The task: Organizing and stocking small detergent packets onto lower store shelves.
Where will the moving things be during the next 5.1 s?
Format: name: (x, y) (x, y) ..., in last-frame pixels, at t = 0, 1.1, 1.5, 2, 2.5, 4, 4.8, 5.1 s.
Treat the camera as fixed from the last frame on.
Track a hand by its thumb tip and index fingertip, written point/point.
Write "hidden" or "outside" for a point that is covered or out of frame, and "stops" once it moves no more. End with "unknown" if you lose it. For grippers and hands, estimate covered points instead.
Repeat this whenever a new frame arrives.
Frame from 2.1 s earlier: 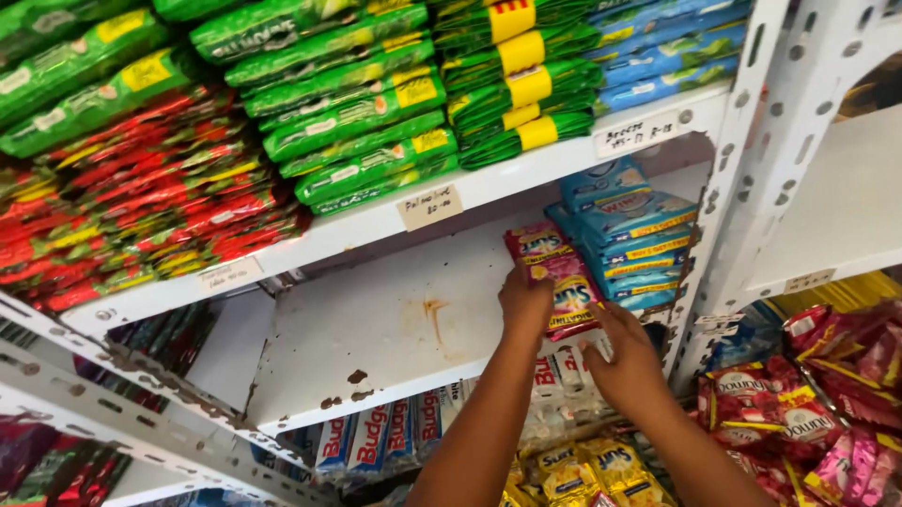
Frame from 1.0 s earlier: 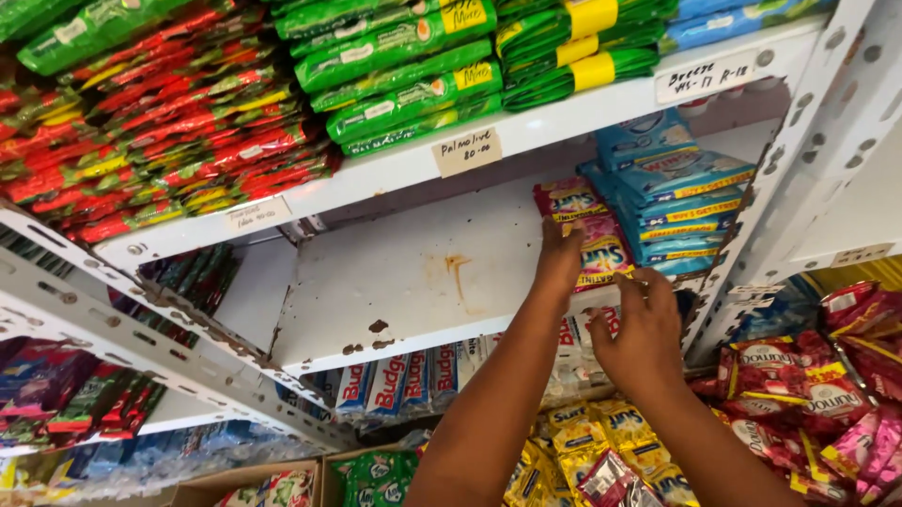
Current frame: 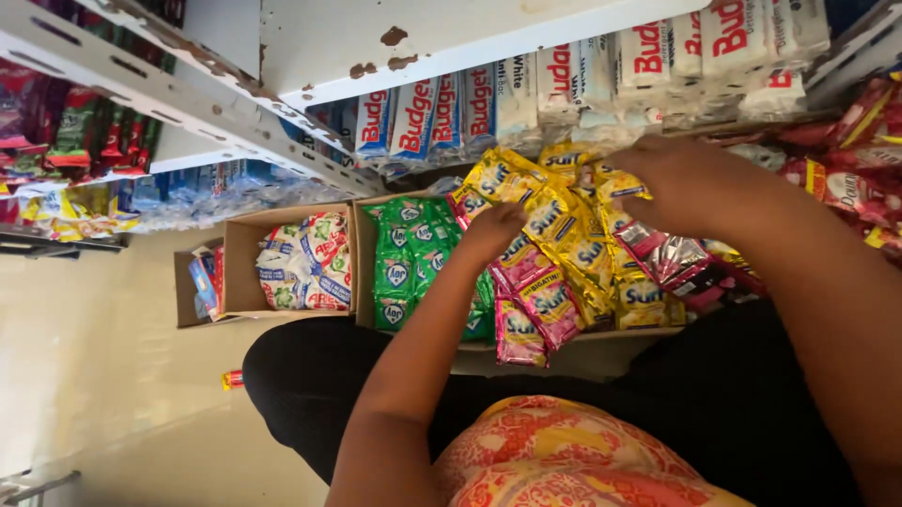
pink Surf sachet strip: (674, 261) (687, 254) (705, 162) (871, 147) (611, 146) (720, 267) outside (775, 148)
left hand: (527, 219)/(524, 215) (644, 226)/(635, 222) (595, 136)/(580, 133) (613, 149)/(606, 40) (369, 94)/(434, 12) (556, 99)/(563, 101) (524, 89)/(528, 67) (496, 91)/(503, 74)
right hand: (622, 207)/(611, 160) (654, 173)/(649, 119) (611, 203)/(601, 114) (597, 176)/(579, 154) (572, 181)/(563, 156) (664, 171)/(629, 117) (701, 106)/(693, 73) (578, 218)/(573, 128)

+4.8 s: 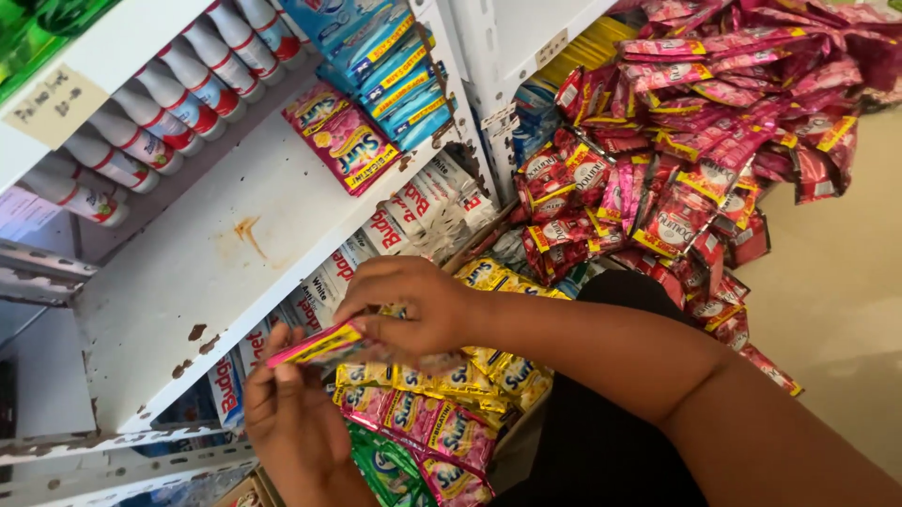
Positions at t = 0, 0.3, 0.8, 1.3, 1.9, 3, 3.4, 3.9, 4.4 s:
pink Surf sachet strip: (331, 345) (344, 364) (380, 257) (308, 383) (225, 454) (230, 225) (327, 154) (323, 159) (312, 154)
left hand: (288, 366)/(283, 353) (269, 380)/(268, 367) (376, 343)/(411, 329) (345, 351)/(357, 323) (327, 357)/(351, 321) (252, 207)/(204, 204) (341, 150)/(318, 137) (322, 152)/(293, 156) (374, 146)/(339, 130)
right hand: (366, 328)/(344, 320) (368, 419)/(339, 363) (383, 266)/(373, 258) (419, 345)/(390, 326) (402, 330)/(391, 322) (408, 229)/(405, 176) (409, 235)/(408, 171) (408, 242)/(396, 198) (412, 246)/(399, 220)

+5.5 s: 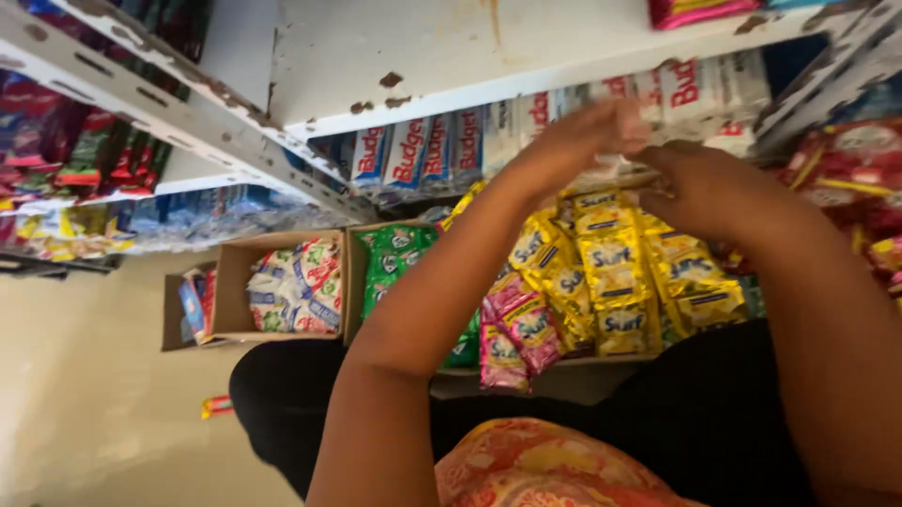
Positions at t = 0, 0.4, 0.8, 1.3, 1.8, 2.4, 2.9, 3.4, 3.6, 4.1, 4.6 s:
pink Surf sachet strip: (521, 310) (521, 310) (472, 262) (526, 222) (561, 202) (553, 234) (530, 216) (503, 287) (508, 277) (596, 174) (607, 148)
left hand: (630, 122)/(640, 102) (519, 327)/(530, 299) (539, 299)/(550, 287) (547, 202)/(553, 199) (566, 218)/(569, 215) (557, 210)/(555, 200) (483, 136)/(487, 136) (501, 149)/(515, 137) (500, 138)/(509, 121) (515, 224)/(562, 256) (516, 236)/(568, 261)
right hand: (632, 204)/(633, 153) (603, 224)/(596, 182) (599, 225)/(588, 181) (589, 182)/(578, 179) (647, 130)/(624, 119) (648, 122)/(626, 105) (600, 144)/(573, 114) (562, 196)/(569, 84) (567, 187)/(557, 173) (630, 124)/(619, 107) (637, 119)/(632, 97)

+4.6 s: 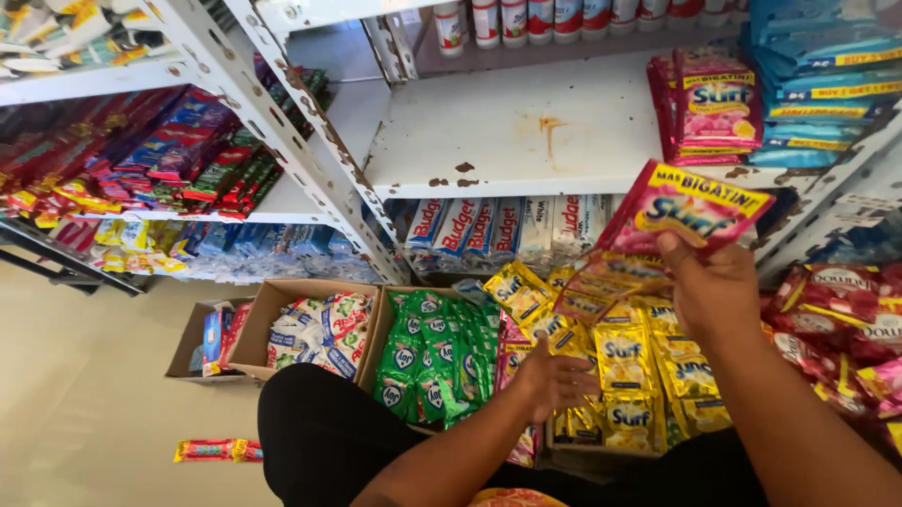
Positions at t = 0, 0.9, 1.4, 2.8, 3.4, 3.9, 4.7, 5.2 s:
pink Surf sachet strip: (662, 237) (638, 274) (819, 165) (837, 79) (854, 63) (827, 68) (846, 52) (856, 59)
left hand: (537, 331)/(582, 363) (620, 290)/(603, 257) (657, 227)/(640, 176) (684, 65)/(660, 32) (704, 94)/(691, 60) (694, 63)/(684, 48) (681, 135)/(672, 117) (721, 79)/(723, 67)
right hand: (662, 239)/(659, 223) (623, 255)/(620, 237) (669, 246)/(724, 183) (699, 222)/(728, 154) (708, 211)/(744, 162) (697, 214)/(738, 163) (716, 210)/(753, 161) (724, 209)/(761, 160)

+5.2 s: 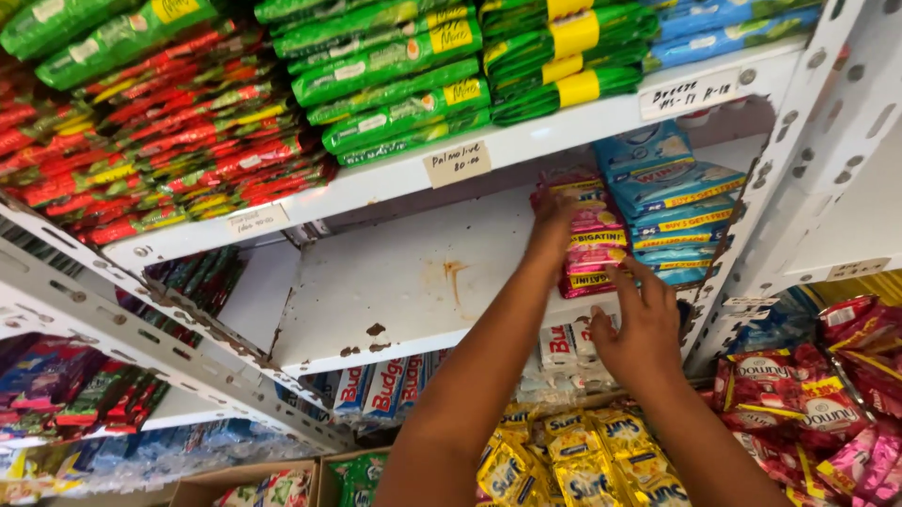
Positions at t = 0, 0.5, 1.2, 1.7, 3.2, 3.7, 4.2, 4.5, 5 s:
pink Surf sachet strip: (589, 232) (589, 292) (561, 270) stops
pink Surf sachet strip: outside outside outside outside outside outside (460, 491) outside outside
left hand: (573, 200)/(575, 188) (593, 287)/(578, 257) (493, 503)/(478, 506) (467, 477)/(462, 477) (249, 462)/(284, 400) outside outside (494, 454)/(485, 423) (444, 396)/(448, 391)
right hand: (599, 312)/(611, 269) (599, 345)/(609, 294) outside/(522, 499) (526, 500)/(526, 481) outside (509, 435)/(502, 429) (559, 375)/(557, 375) (531, 396)/(530, 391) (521, 412)/(519, 413)

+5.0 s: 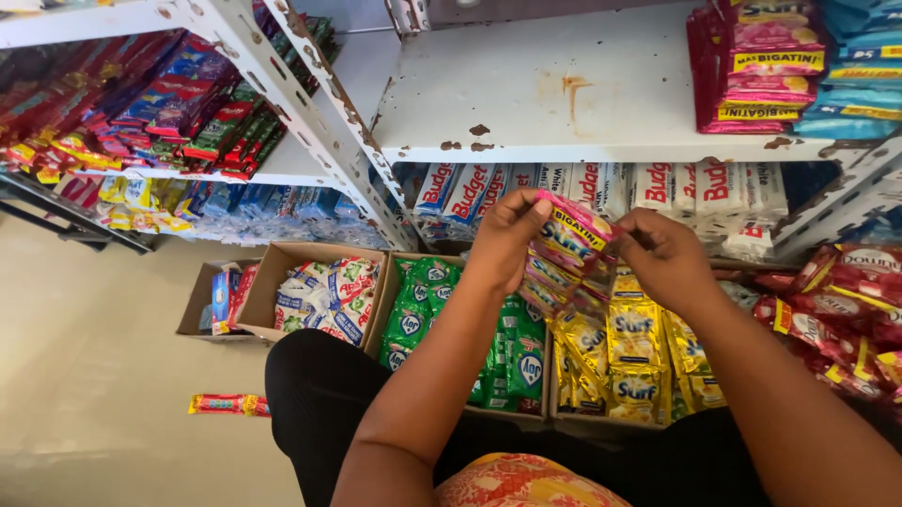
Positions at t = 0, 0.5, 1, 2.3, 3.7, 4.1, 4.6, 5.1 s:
pink Surf sachet strip: (567, 253) (584, 248) (635, 251) (642, 289) (771, 17) (790, 19) (777, 17) (771, 27)
left hand: (547, 205)/(550, 201) (538, 232)/(542, 229) (551, 300)/(560, 335) (591, 281)/(610, 254) outside outside (719, 65)/(700, 75) (742, 90)/(736, 93)
right hand: (616, 241)/(614, 241) (653, 211)/(635, 209) (704, 203)/(692, 196) (677, 213)/(668, 206) (815, 54)/outside (855, 48)/(847, 22) (809, 57)/(806, 15) (812, 46)/(816, 7)

